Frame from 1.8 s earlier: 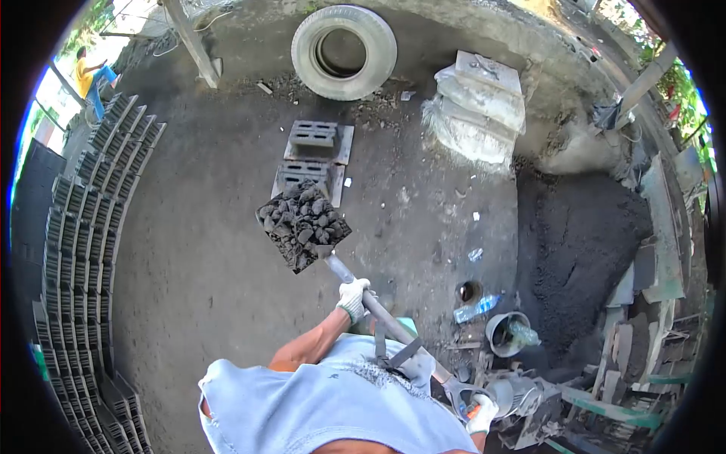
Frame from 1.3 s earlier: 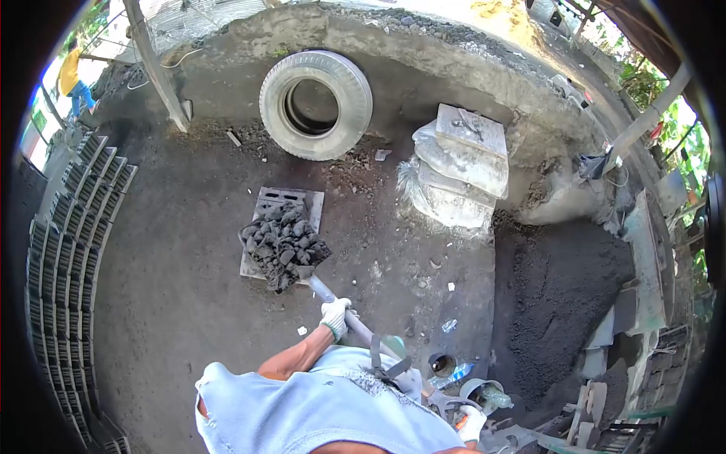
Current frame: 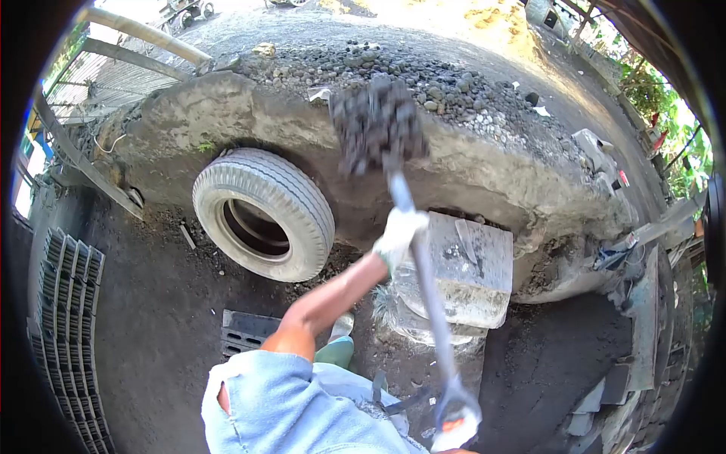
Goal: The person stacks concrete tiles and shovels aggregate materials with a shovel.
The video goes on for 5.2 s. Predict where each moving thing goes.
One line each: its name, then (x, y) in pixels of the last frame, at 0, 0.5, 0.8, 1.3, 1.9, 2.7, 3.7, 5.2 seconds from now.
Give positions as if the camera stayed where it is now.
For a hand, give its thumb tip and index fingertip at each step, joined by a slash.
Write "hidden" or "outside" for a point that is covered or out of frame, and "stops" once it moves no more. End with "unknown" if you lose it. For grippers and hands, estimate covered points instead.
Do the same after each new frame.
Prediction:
shovel with blue D-handle: (415, 244) (389, 122) (425, 185) outside outside hidden outside outside
left hand: (424, 220)/(418, 221) (399, 98)/(394, 99) (436, 141)/(435, 142) (424, 432)/(418, 434) outside outside outside outside
right hand: (476, 395)/(475, 393) (410, 264)/(426, 246) (458, 374)/(466, 370) outside outside unknown

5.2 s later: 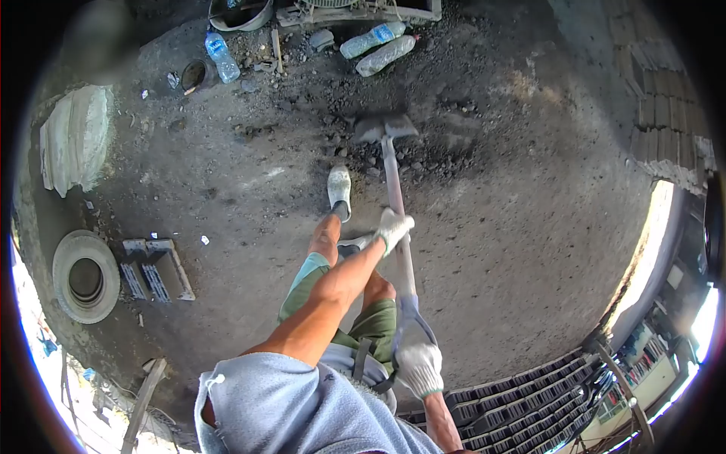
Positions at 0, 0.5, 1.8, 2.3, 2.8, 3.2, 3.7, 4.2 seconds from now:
shovel with blue D-handle: (398, 216) (344, 156) (476, 222) (492, 208) (462, 245) (271, 231) (439, 259) (426, 256)
left hand: (412, 220)/(407, 223) (360, 151)/(355, 153) (484, 216)/(484, 226) (496, 201)/(488, 202) (477, 249)/(469, 249) (258, 210)/(262, 214) (446, 243)/(443, 247) (424, 235)/(423, 237)
right hand: (400, 362)/(405, 361) (388, 307)/(391, 302) (550, 330)/(550, 327) (488, 337)/(491, 335) (486, 364)/(489, 361) (388, 275)/(387, 270) (502, 347)/(504, 343) (471, 355)/(475, 352)

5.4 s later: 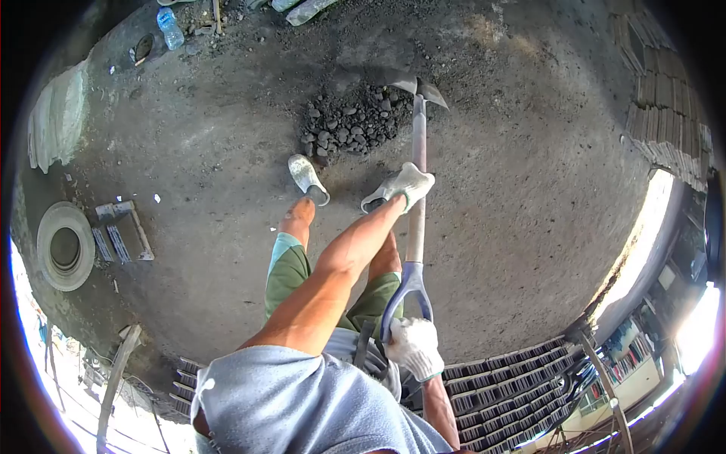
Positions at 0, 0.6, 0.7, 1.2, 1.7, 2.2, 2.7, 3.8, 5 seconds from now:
shovel with blue D-handle: (417, 204) (389, 260) (383, 257) (377, 257) (308, 274) (469, 224) (477, 191) (159, 283) (45, 211)
load of dark aggregate lumps: (354, 120) (354, 120) (354, 120) (354, 120) (354, 120) (354, 120) (354, 120) (142, 278) (66, 235)
left hand: (428, 182)/(419, 188) (405, 253)/(397, 257) (398, 248)/(393, 255) (389, 231)/(386, 230) (294, 212)/(297, 210) (466, 204)/(464, 205) (473, 177)/(472, 179) (148, 267)/(154, 267) (38, 209)/(41, 209)
right hand: (392, 345)/(399, 342) (403, 422)/(410, 417) (410, 417)/(417, 412) (414, 385)/(419, 379) (416, 403)/(420, 401) (573, 301)/(573, 302) (583, 242)/(583, 244) (260, 224)/(267, 213) unknown

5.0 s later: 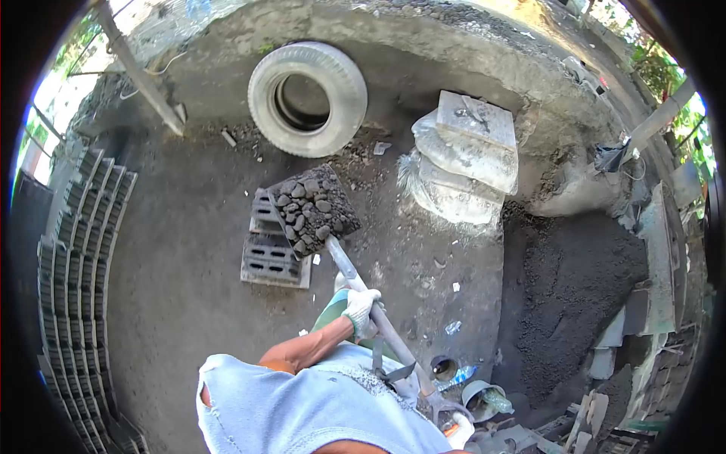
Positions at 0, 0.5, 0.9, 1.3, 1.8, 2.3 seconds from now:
shovel with blue D-handle: (365, 301) (435, 143) (473, 8) (497, 65) (406, 331) (404, 419)
load of dark aggregate lumps: (312, 209) (411, 87) outside hidden hidden hidden
left hand: (380, 292)/(376, 294) (445, 143)/(442, 141) (481, 2)/(478, 4) (506, 43)/(505, 46) (445, 299)/(438, 299) (441, 403)/(438, 399)
right hand: (458, 406)/(460, 405) (474, 255)/(473, 254) (476, 50)/(482, 45) (497, 187)/(505, 191) (306, 426)/(307, 428) (276, 453)/(275, 453)

